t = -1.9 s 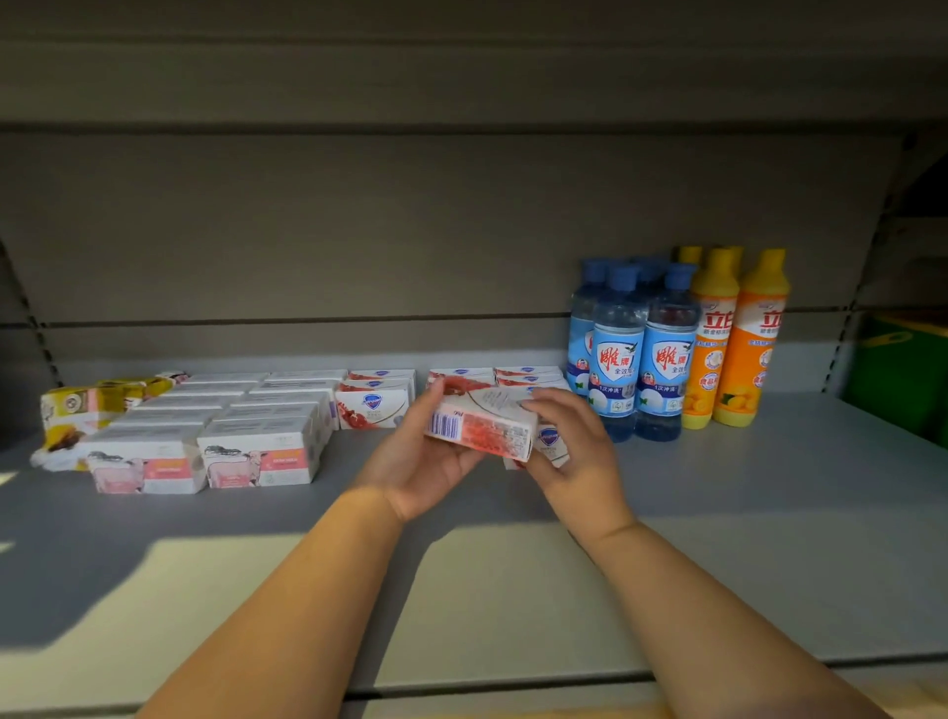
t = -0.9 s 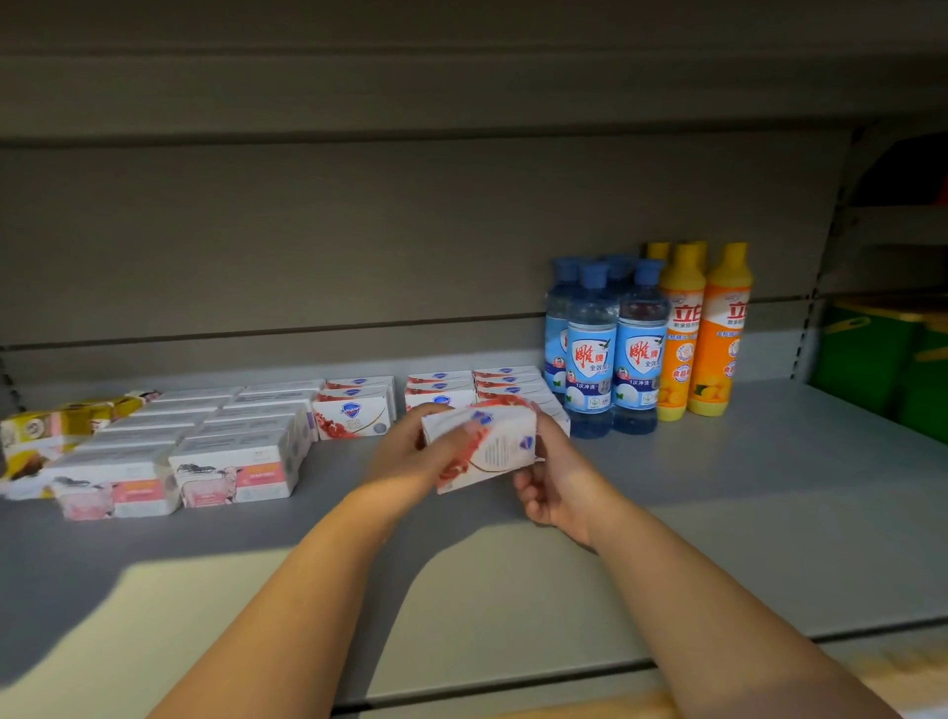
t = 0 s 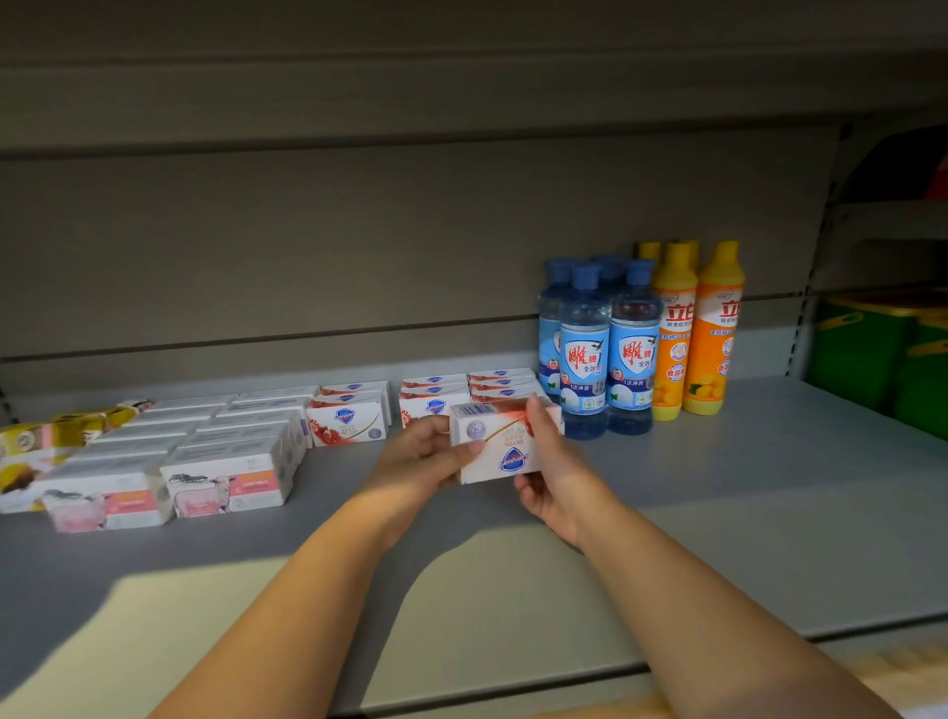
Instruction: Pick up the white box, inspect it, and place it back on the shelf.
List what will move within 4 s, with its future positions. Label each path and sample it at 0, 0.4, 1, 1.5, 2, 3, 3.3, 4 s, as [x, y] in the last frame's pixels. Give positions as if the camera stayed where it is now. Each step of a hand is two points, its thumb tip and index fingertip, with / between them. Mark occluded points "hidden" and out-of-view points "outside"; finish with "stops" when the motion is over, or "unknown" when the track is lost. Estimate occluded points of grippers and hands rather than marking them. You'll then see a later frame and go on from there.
white soap box with red pomegranate print: [495, 440] [495, 421] [488, 425] [460, 430] [434, 460] [404, 490] [418, 471] [438, 423]
left hand: [476, 446]/[474, 436] [454, 424]/[475, 457] [439, 398]/[465, 410] [432, 419]/[442, 423] [431, 423]/[442, 430] [429, 483]/[439, 425] [429, 465]/[430, 411] [444, 432]/[446, 383]
right hand: [519, 397]/[501, 438] [487, 422]/[493, 425] [475, 462]/[501, 398] [475, 429]/[492, 405] [489, 463]/[468, 436] [474, 512]/[466, 487] [472, 512]/[462, 499] [468, 505]/[452, 484]

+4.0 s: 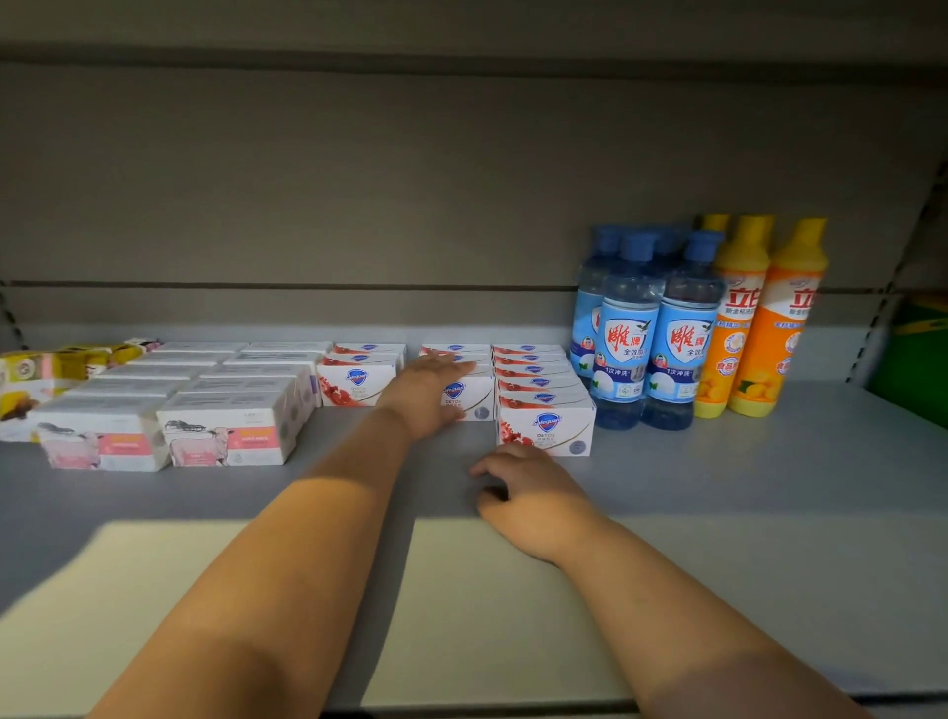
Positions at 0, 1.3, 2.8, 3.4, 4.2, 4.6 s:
white soap box with red pomegranate print: [456, 394] [437, 379] stops
white soap box with red pomegranate print: [357, 381] [352, 368] [485, 410] [466, 412] [477, 414] [448, 429]
left hand: [461, 405]/[468, 353] [363, 386]/[354, 354] [460, 378]/[460, 386] [433, 376]/[457, 392] [446, 424]/[458, 397] [454, 412]/[490, 429]
right hand: [480, 487]/[465, 462] [479, 488]/[466, 465] [512, 413]/[508, 387] [487, 445]/[493, 394] [482, 437]/[501, 406] [452, 456]/[480, 385]

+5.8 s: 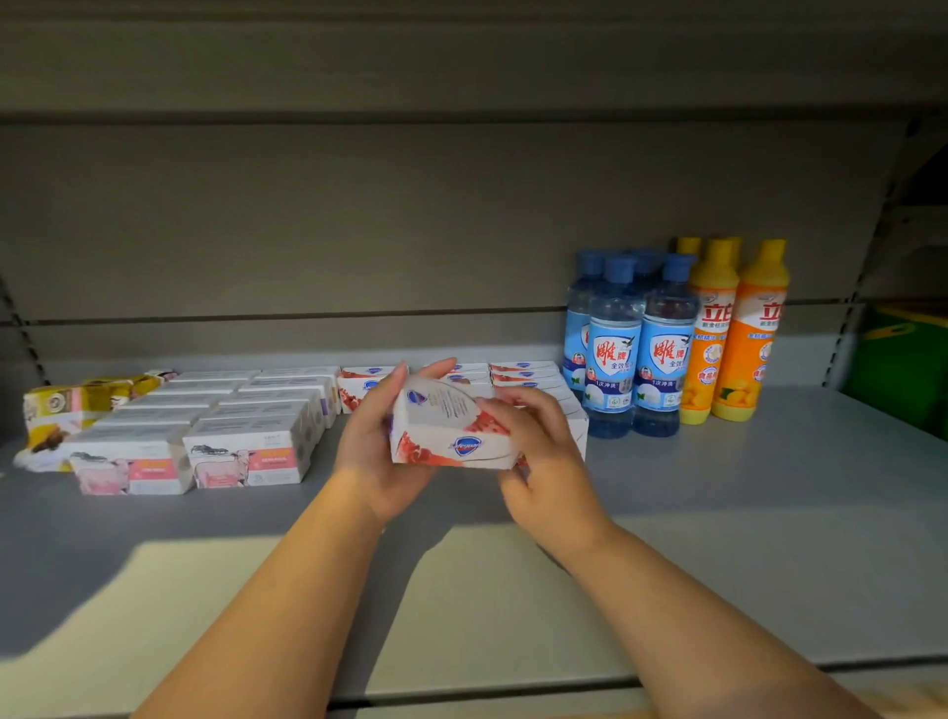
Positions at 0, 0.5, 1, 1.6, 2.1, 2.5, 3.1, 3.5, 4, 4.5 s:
white soap box with red pomegranate print: [453, 426] [461, 428] [437, 481] [450, 433] [450, 427] [462, 424] stops
white soap box with red pomegranate print: [366, 387] [366, 387] [366, 387] [366, 387] [366, 387] [366, 387] [383, 390] [374, 357] [424, 400] [469, 396]
left hand: [408, 366]/[462, 367] [414, 364]/[440, 385] [444, 463]/[422, 445] [440, 425]/[418, 415] [452, 422]/[428, 389] [384, 389]/[381, 366] [380, 404]/[379, 364] [383, 361]/[360, 356] [424, 384]/[416, 403] [438, 367]/[479, 382]
right hand: [512, 459]/[479, 397] [484, 445]/[483, 425] [479, 481]/[482, 432] [486, 491]/[469, 474] [480, 502]/[459, 491] [469, 501]/[449, 481] [464, 498]/[446, 481] [467, 500]/[449, 478] [457, 473]/[464, 444] [496, 428]/[507, 397]

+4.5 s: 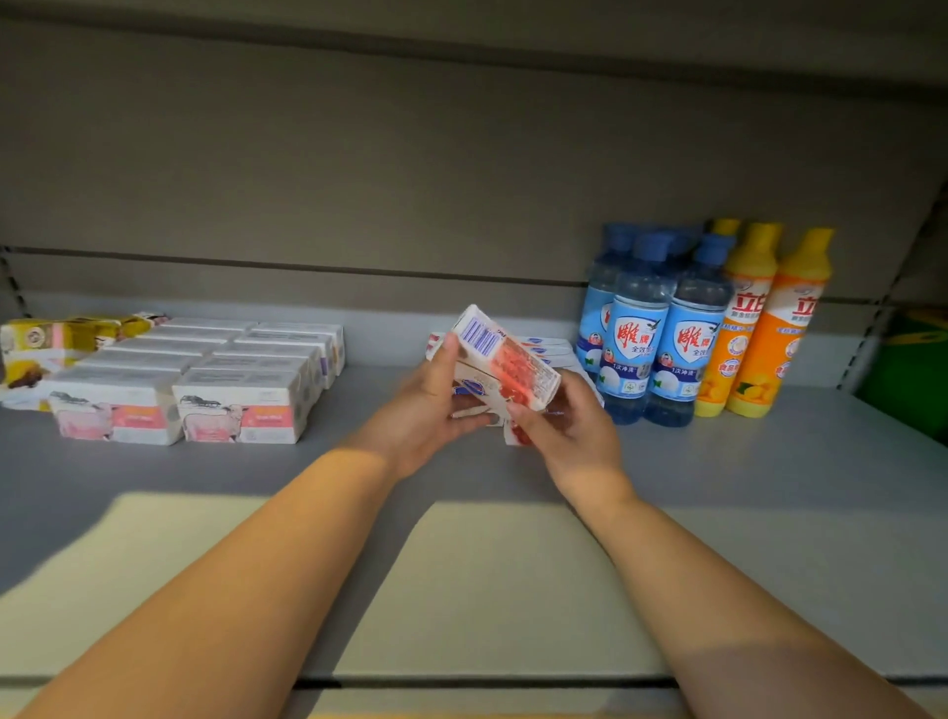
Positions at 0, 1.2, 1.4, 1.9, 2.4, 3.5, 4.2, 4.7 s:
white soap box with red pomegranate print: [496, 366] [511, 394] [509, 409] [525, 404] [504, 397] [497, 405] [501, 382] [500, 400]
left hand: [453, 334]/[495, 354] [493, 372]/[487, 359] [493, 380]/[505, 386] [498, 358]/[513, 378] [474, 373]/[496, 395] [451, 327]/[493, 366] [496, 398]/[483, 349] [448, 328]/[504, 390]
right hand: [509, 404]/[525, 372] [539, 376]/[529, 392] [548, 366]/[529, 387] [555, 366]/[535, 392] [511, 396]/[525, 365] [498, 438]/[513, 391] [528, 381]/[481, 376] [498, 411]/[535, 395]

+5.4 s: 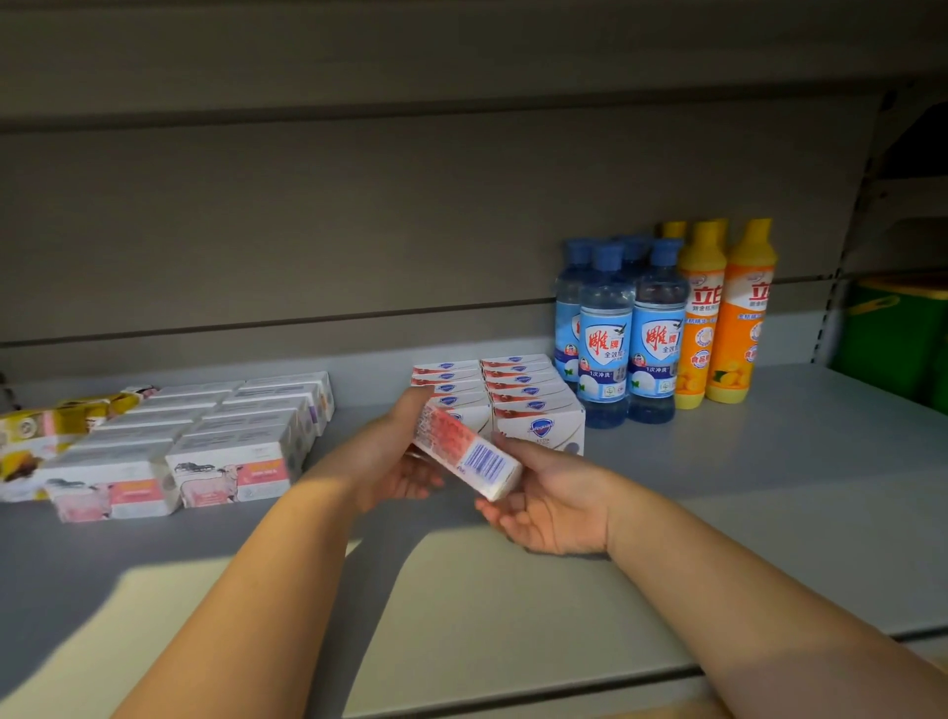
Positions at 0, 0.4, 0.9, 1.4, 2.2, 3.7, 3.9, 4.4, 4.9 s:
white soap box with red pomegranate print: [465, 451] [453, 490] [407, 490] [397, 461] [359, 458] stops
white and pink soap box: [230, 473] [230, 473] [230, 473] [230, 473] [230, 473] [320, 455] [333, 430] [314, 454] [340, 439]
left hand: [432, 386]/[453, 442] [419, 408]/[448, 426] [335, 508]/[333, 516] [316, 508]/[322, 511] [271, 478]/[257, 426] [293, 428]/[315, 421] [281, 409]/[319, 420] [291, 445]/[315, 422] [332, 477]/[324, 402]
right hand: [486, 435]/[467, 486] [466, 494]/[466, 445] [456, 463]/[441, 414] [464, 446]/[454, 398] [372, 509]/[362, 500] [334, 498]/[344, 478] [357, 464]/[368, 431] [379, 459]/[354, 426] [378, 414]/[357, 441]

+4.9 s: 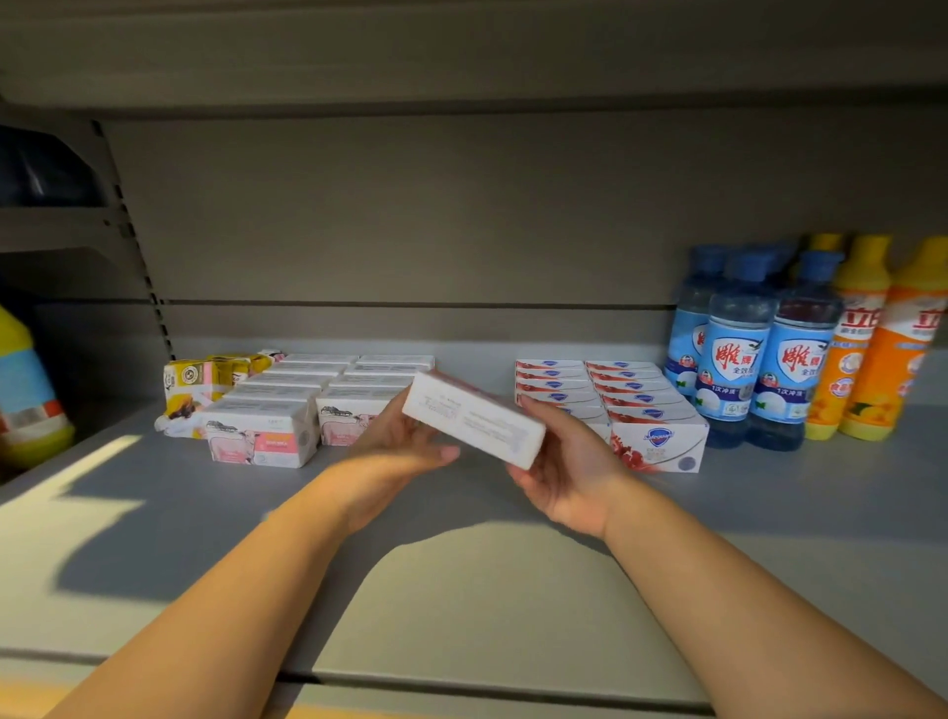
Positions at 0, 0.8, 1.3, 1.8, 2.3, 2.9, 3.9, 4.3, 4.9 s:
white and pink soap box: [474, 420] [467, 438] [475, 437] [482, 454] [459, 435] [428, 444] [486, 405] [466, 449] [467, 443]
left hand: [462, 455]/[457, 383] [440, 417]/[466, 433] [449, 406]/[475, 412] [482, 491]/[462, 394] [458, 432]/[482, 426] [424, 391]/[470, 413] [453, 400]/[484, 399] [449, 396]/[471, 411] [440, 422]/[457, 436]
right hand: [511, 401]/[485, 425] [476, 467]/[507, 365] [471, 469]/[505, 428] [490, 422]/[487, 430] [456, 464]/[483, 394] [432, 481]/[421, 449] [473, 414]/[480, 381] [462, 483]/[454, 392] [477, 447]/[486, 410]

